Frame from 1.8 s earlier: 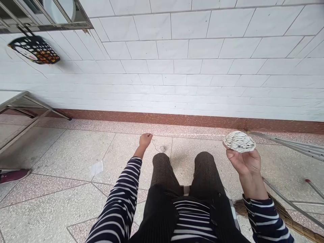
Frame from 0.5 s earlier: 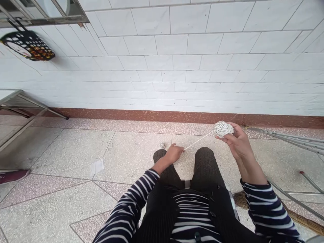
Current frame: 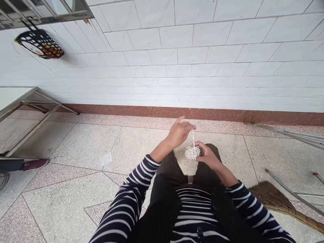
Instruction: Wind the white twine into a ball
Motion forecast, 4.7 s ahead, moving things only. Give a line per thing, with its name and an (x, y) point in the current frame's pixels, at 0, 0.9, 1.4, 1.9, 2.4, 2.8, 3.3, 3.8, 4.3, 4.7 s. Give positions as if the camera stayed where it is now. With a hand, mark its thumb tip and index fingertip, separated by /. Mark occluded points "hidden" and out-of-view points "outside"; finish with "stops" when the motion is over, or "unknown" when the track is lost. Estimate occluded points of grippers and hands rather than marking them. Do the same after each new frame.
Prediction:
ball of white twine: (192, 153) (199, 147) (203, 144) (209, 132) (195, 157) (198, 149) (214, 132) (199, 134) (242, 117) (224, 120)
left hand: (191, 127)/(195, 130) (194, 147)/(194, 149) (193, 147)/(193, 151) (194, 151)/(193, 157) (191, 143)/(193, 145) (192, 148)/(195, 146) (185, 153)/(188, 155) (200, 140)/(201, 138) (185, 140)/(185, 145) (181, 137)/(182, 136)
right hand: (195, 159)/(193, 148) (197, 150)/(199, 142) (205, 146)/(206, 139) (205, 138)/(210, 130) (197, 162)/(195, 152) (201, 156)/(198, 140) (213, 133)/(217, 127) (199, 139)/(201, 129) (238, 123)/(251, 110) unknown

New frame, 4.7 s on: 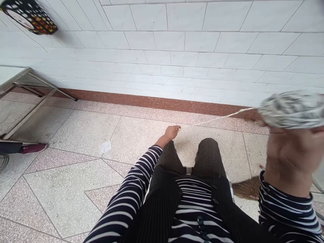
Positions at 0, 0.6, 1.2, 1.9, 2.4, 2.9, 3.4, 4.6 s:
ball of white twine: (230, 114) (211, 116) (194, 140) (202, 128) (197, 143) (218, 116) (239, 111) (209, 120)
left hand: (181, 130)/(182, 129) (192, 141)/(190, 148) (193, 132)/(192, 136) (195, 143)/(193, 147) (189, 136)/(189, 138) (192, 137)/(191, 141) (186, 133)/(190, 133) (198, 135)/(197, 141)

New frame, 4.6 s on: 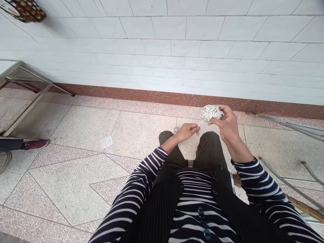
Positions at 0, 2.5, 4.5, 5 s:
ball of white twine: (212, 113) (208, 140) hidden hidden
right hand: (208, 119)/(214, 108) (213, 143)/(206, 131) unknown

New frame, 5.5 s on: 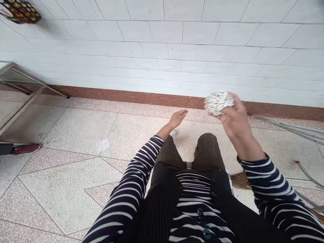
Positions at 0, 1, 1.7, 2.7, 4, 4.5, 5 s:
ball of white twine: (219, 103) (205, 126) (198, 144) (196, 153) (203, 141) (216, 131) (207, 132)
left hand: (186, 113)/(189, 112) (193, 140)/(191, 149) (191, 145)/(190, 149) (195, 149)/(195, 151) (196, 151)/(192, 158) (191, 150)/(191, 152) unknown
right hand: (217, 107)/(224, 94) (201, 133)/(203, 125) (201, 149)/(200, 138) (197, 156)/(194, 147) (200, 145)/(204, 138) (212, 136)/(219, 127) (208, 137)/(212, 127)

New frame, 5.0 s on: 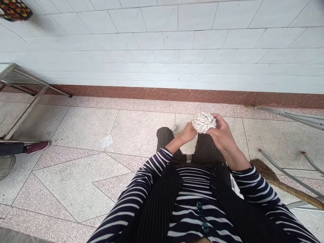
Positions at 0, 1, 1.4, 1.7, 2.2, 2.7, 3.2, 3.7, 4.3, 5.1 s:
ball of white twine: (204, 122) (203, 132) (200, 142) (210, 133) (204, 132) (199, 150) (211, 134) (223, 130) (222, 121) (201, 147)
right hand: (205, 128)/(209, 117) (206, 138)/(204, 127) (199, 150)/(197, 134) (208, 139)/(208, 126) (201, 137)/(205, 127) (203, 155)/(198, 145) (215, 138)/(212, 127) (224, 134)/(218, 122) (223, 123)/(221, 117) (206, 153)/(201, 141)

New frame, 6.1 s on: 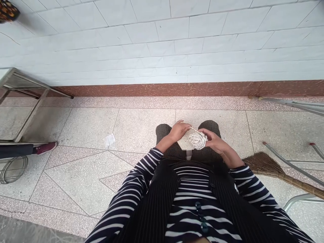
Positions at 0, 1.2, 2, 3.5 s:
ball of white twine: (197, 140) (197, 135) (213, 108) hidden
left hand: (190, 128)/(192, 129) (193, 128)/(195, 130) (193, 137)/(192, 143) (194, 129)/(192, 132)
right hand: (201, 145)/(197, 133) (201, 140)/(197, 131) (208, 112)/(216, 106) unknown

